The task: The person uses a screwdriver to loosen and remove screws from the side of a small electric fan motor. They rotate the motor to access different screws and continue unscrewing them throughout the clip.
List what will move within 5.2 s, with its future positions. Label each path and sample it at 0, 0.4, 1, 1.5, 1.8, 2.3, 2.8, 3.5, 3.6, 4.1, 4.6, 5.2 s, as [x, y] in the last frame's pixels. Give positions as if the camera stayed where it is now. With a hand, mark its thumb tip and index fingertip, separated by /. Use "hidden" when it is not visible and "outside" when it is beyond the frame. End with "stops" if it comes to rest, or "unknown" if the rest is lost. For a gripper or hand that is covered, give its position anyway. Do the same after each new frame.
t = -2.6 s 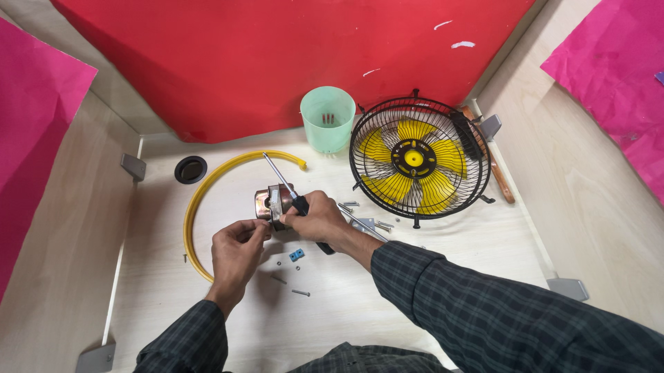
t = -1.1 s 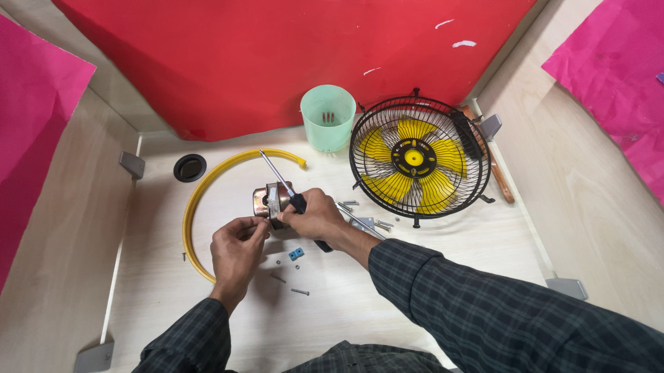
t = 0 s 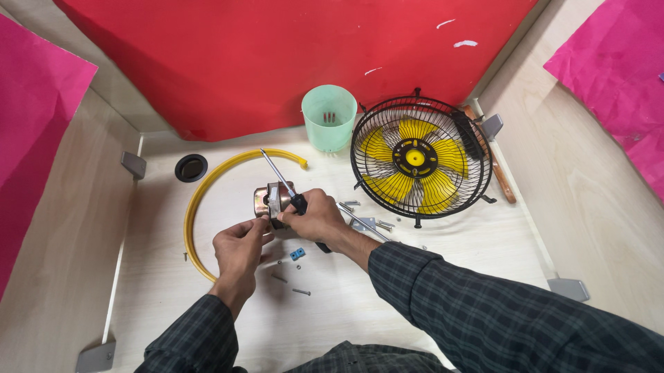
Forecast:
black-handled screwdriver: [297, 199] [297, 200] [297, 199] [297, 200] [297, 199] [296, 199] [296, 200] [296, 200] [296, 200] [298, 205] [325, 211] [333, 224]
left hand: [265, 220]/[268, 225] [265, 222]/[273, 225] [266, 219]/[270, 227] [266, 222]/[271, 226] [266, 223]/[268, 226] [266, 221]/[271, 224] [261, 219]/[270, 224] [262, 222]/[270, 226] [262, 221]/[271, 227] [263, 220]/[268, 223] [278, 219]/[268, 226] [277, 229]/[263, 218]
right hand: [280, 217]/[294, 220] [281, 218]/[292, 221] [281, 218]/[292, 221] [281, 219]/[292, 222] [282, 219]/[293, 222] [280, 219]/[290, 222] [280, 218]/[291, 222] [282, 218]/[291, 222] [282, 218]/[293, 222] [281, 221]/[292, 226] [317, 231]/[329, 232] [341, 236]/[347, 233]

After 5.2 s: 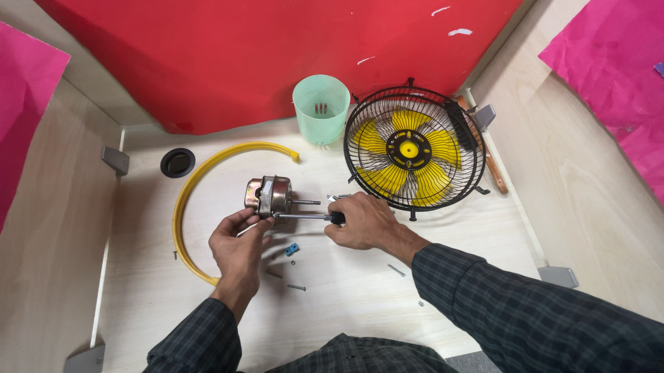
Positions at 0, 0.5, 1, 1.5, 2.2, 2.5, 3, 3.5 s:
left hand: [270, 222]/[255, 212] [271, 222]/[258, 212] [270, 223]/[258, 214] [274, 222]/[260, 214] [270, 224]/[255, 215] [269, 224]/[253, 214] [267, 224]/[251, 215] [267, 223]/[238, 213]
right hand: [336, 229]/[341, 226] [335, 228]/[342, 225] [338, 229]/[342, 211] [330, 227]/[331, 206] [337, 227]/[336, 214] [332, 239]/[331, 213] [332, 241]/[338, 222] [332, 235]/[342, 222]

